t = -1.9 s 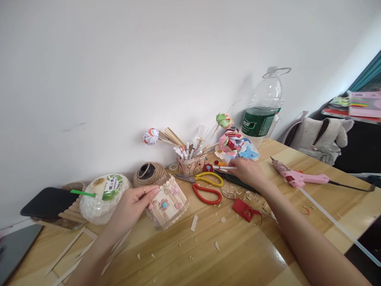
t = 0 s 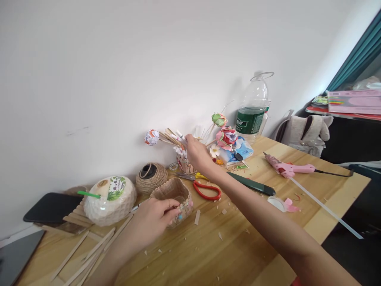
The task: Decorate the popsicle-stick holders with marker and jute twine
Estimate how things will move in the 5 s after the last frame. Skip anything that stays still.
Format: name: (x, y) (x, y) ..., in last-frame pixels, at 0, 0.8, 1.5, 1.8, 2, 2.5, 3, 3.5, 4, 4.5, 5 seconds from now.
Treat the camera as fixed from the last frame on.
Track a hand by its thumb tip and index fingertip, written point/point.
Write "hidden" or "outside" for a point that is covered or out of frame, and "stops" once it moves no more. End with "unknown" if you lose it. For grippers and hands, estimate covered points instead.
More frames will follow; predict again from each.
popsicle-stick holder with flower and heart decorations: (173, 200) (173, 203) (172, 203) (173, 202) (173, 202) (172, 202) (172, 203) (170, 210) stops
white marker with green tip and pink band: hidden hidden hidden hidden hidden (187, 153) (184, 144) (181, 176) (202, 204) (247, 244) (237, 220)
white marker cap: hidden hidden hidden hidden hidden hidden hidden (168, 191) (189, 214) (210, 238) (216, 214)
left hand: (179, 207)/(183, 213) (179, 208)/(182, 213) (180, 208)/(182, 213) (179, 209)/(182, 216) (179, 210)/(182, 218) (179, 211)/(183, 215) (176, 211)/(182, 215) (163, 197)/(168, 186) (157, 219)/(166, 212) (208, 232)/(206, 205) (191, 221)/(193, 205)
right hand: (189, 148)/(184, 146) (183, 148)/(186, 145) (181, 154)/(182, 149) (180, 155)/(180, 151) (182, 156)/(182, 151) (182, 155)/(183, 150) (183, 138)/(182, 138) (176, 177)/(180, 177) (169, 193)/(170, 225) (220, 243)/(207, 234) (215, 216)/(215, 215)

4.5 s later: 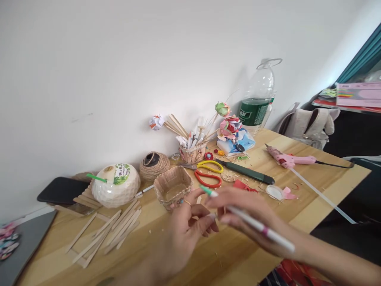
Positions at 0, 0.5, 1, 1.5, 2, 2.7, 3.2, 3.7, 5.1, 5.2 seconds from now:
popsicle-stick holder with flower and heart decorations: (173, 188) (173, 188) (175, 186) (181, 192) stops
white marker with green tip and pink band: (247, 218) (238, 203) (237, 199) (204, 160) (211, 185) (213, 188) stops
white marker cap: (213, 215) (218, 198) (217, 190) hidden hidden hidden hidden hidden hidden hidden
left hand: (211, 211)/(208, 189) (194, 202)/(196, 190) (177, 188)/(177, 201) (173, 177)/(170, 189) (173, 176)/(170, 190) (175, 179)/(170, 194) stops
right hand: (222, 218)/(210, 210) (217, 200)/(216, 200) (225, 188)/(214, 187) (182, 169)/(189, 173) (183, 177)/(192, 180) (186, 177)/(196, 185) stops

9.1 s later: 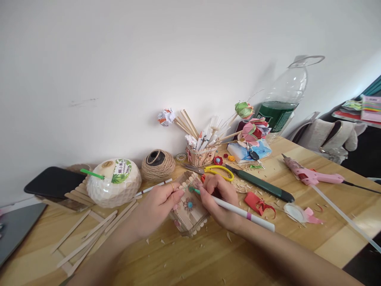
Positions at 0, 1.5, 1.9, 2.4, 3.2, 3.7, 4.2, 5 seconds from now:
white marker with green tip and pink band: (235, 210) (234, 208) (231, 208) (232, 208) (234, 207) (233, 208) (235, 208) (240, 201)
right hand: (200, 188)/(212, 198) (198, 188)/(212, 198) (196, 188)/(210, 200) (197, 187)/(211, 199) (199, 186)/(212, 198) (199, 189)/(212, 200) (199, 186)/(212, 198) (204, 179)/(216, 190)

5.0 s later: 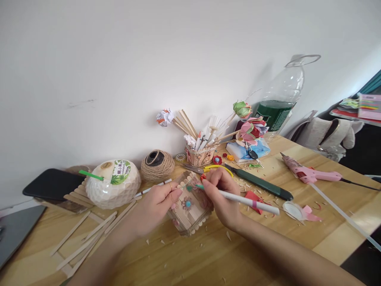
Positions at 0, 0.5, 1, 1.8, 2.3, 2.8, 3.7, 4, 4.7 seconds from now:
popsicle-stick holder with flower and heart decorations: (189, 205) (179, 195) (184, 207) (168, 208) (167, 210) (166, 209) (189, 181) (188, 179) (183, 174)
white marker with green tip and pink band: (238, 199) (226, 179) (204, 177) (196, 191) (200, 187) (201, 190) (221, 170) stops
left hand: (182, 187)/(174, 203) (171, 179)/(165, 195) (171, 179)/(175, 188) (156, 166)/(162, 173) (141, 168)/(143, 168) (132, 168)/(134, 167) (180, 206)/(171, 157) (184, 202)/(168, 155) (176, 189)/(165, 155)
right hand: (203, 178)/(215, 189) (204, 165)/(206, 170) (192, 185)/(187, 170) (183, 214)/(181, 178) (184, 205)/(183, 174) (184, 210)/(183, 174) (206, 178)/(202, 155) (206, 175)/(202, 153) (208, 179)/(200, 153)

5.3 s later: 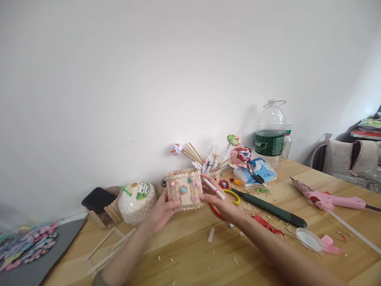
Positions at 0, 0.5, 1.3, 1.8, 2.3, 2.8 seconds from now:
popsicle-stick holder with flower and heart decorations: (185, 190) (184, 189) (189, 210) (191, 214) stops
white marker with green tip and pink band: (213, 188) (212, 189) (229, 190) (245, 227) (247, 228) outside
white marker cap: hidden hidden (239, 230) (235, 226) (232, 228) outside
left hand: (180, 201)/(180, 183) (181, 200)/(183, 184) (193, 223)/(179, 198) (192, 236)/(181, 204) (186, 261)/(188, 241) outside
right hand: (200, 197)/(200, 176) (199, 194)/(198, 178) (215, 186)/(213, 175) (238, 229)/(229, 224) (234, 230)/(230, 222) outside

